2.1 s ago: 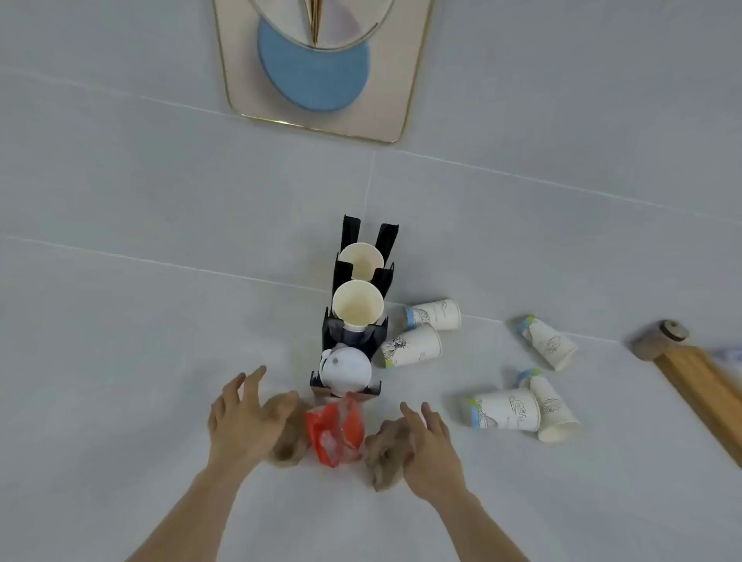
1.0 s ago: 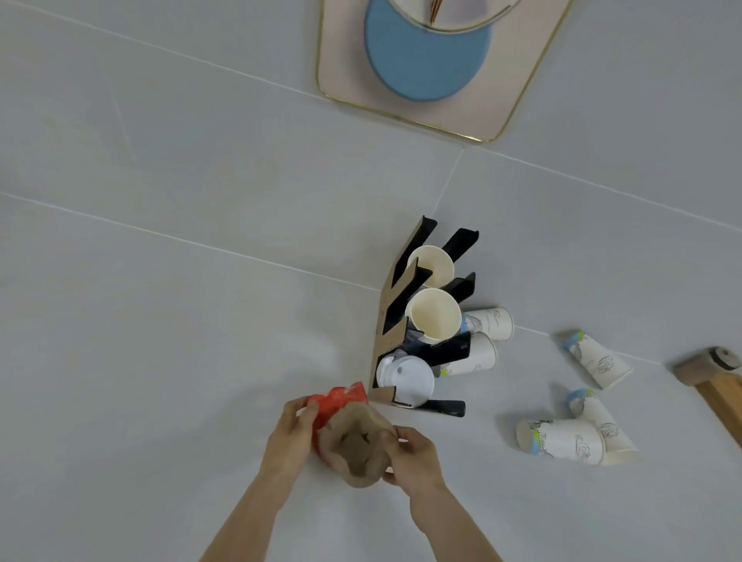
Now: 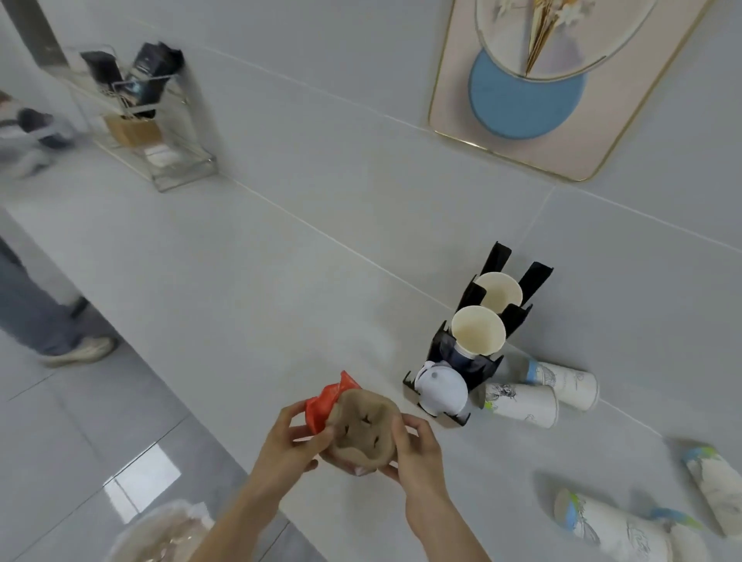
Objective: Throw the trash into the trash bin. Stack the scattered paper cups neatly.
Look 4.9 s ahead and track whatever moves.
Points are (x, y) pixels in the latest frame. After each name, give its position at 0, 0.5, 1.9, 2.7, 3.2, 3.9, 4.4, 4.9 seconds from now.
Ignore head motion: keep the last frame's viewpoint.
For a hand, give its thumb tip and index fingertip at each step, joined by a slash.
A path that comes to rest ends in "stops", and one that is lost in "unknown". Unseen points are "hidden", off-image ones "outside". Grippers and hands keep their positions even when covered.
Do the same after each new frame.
brown pulp cup tray: (362, 430) (220, 490) outside hidden hidden hidden hidden hidden
red plastic wrapper: (327, 402) (159, 482) outside hidden hidden hidden hidden hidden
white printed paper cup: (614, 530) (614, 530) (614, 530) (614, 530) (614, 530) (650, 559) (637, 532) (612, 518)
white printed paper cup: (684, 539) (684, 539) (684, 539) (684, 539) (684, 539) (684, 539) (700, 561) (687, 547)
left hand: (338, 430)/(319, 405) (185, 508)/(167, 482) outside (334, 442)/(319, 365) (610, 510)/(606, 429) outside/(647, 511) outside/(629, 508) outside/(602, 476)
right hand: (393, 418)/(389, 423) (265, 478)/(249, 452) (29, 519)/(92, 441) (372, 449)/(414, 401) (642, 526)/(682, 498) outside/(663, 542) outside outside

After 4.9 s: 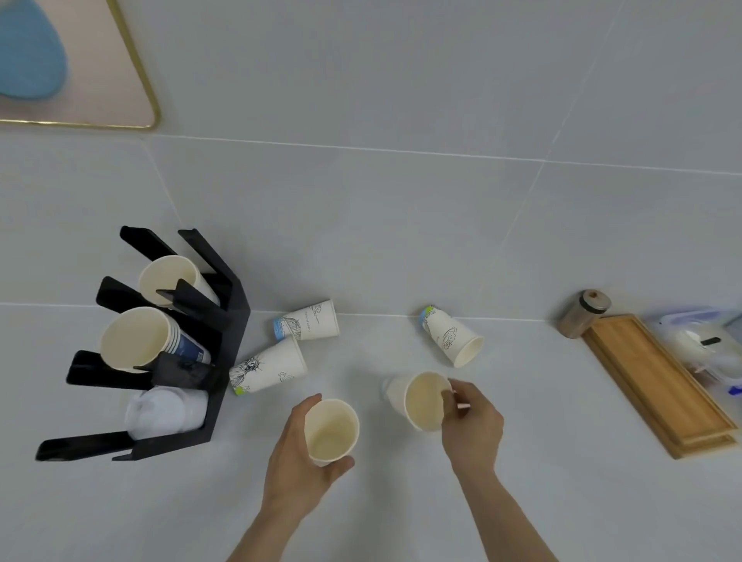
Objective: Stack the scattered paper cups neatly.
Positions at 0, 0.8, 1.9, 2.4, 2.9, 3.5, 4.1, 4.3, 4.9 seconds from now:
white printed paper cup: (330, 432) (326, 434) (344, 404) (337, 411) (326, 420) (269, 421) (274, 412) (284, 409) (293, 406)
white printed paper cup: (419, 399) (331, 423) (344, 399) hidden hidden hidden hidden hidden hidden
white printed paper cup: (451, 336) (451, 336) (427, 318) (355, 376) (331, 414) (273, 415) (279, 406) hidden hidden
white paper cup with dark drawing: (269, 366) (269, 366) (269, 366) (269, 366) (269, 366) (269, 366) (310, 318) (305, 358) (292, 395)
left hand: (355, 465)/(320, 398) (355, 460)/(314, 386) (364, 423)/(329, 367) (367, 433)/(316, 363) (364, 446)/(315, 370) (298, 442)/(258, 382) (305, 431)/(262, 373) (320, 430)/(265, 366) (323, 424)/(275, 368)
right hand: (450, 395)/(441, 385) (354, 417)/(340, 401) (445, 336)/(437, 340) (382, 386)/(381, 377) (350, 407)/(338, 379) (297, 372)/(302, 361) (353, 312)/(345, 333) (332, 366)/(344, 364) (310, 393)/(306, 369)

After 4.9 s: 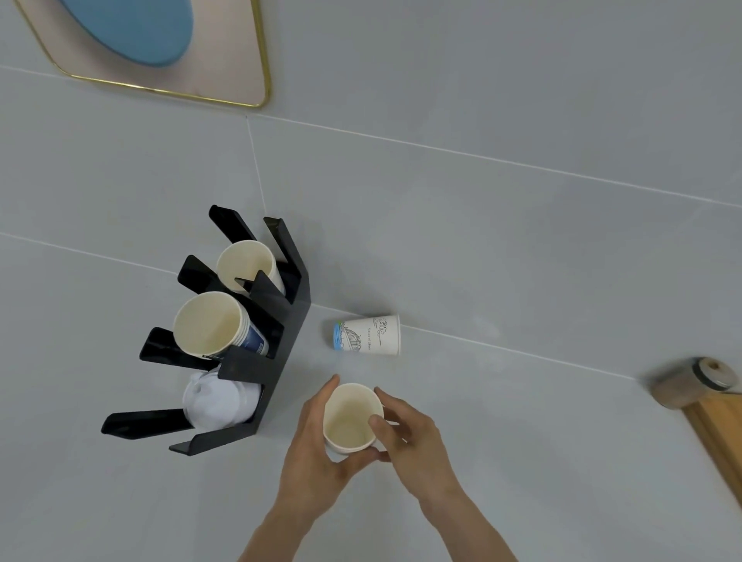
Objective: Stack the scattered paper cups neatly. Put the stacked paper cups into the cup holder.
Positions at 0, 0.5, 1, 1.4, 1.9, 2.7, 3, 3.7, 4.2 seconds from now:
white printed paper cup: (351, 429) (356, 409) (358, 403) (364, 415) (369, 440) (365, 433) (328, 328) (170, 221) hidden
white paper cup with dark drawing: (352, 417) (357, 399) (360, 394) hidden hidden hidden hidden hidden hidden
white paper cup with blue base: (368, 336) (368, 336) (380, 340) (398, 353) (370, 402) (367, 392) (330, 267) (188, 164) (227, 251)
left hand: (381, 457)/(338, 381) (381, 439)/(345, 369) (382, 432)/(345, 363) (392, 434)/(352, 368) (351, 391)/(340, 365) (345, 387)/(335, 380) (287, 261)/(293, 261) (149, 160)/(158, 159) (202, 247)/(206, 239)
right hand: (371, 418)/(370, 390) (406, 357)/(410, 350) (408, 349)/(406, 354) (435, 364)/(442, 376) (412, 386)/(422, 354) (401, 391)/(392, 374) (373, 259)/(367, 248) (242, 153)/(238, 155) (263, 251)/(264, 247)

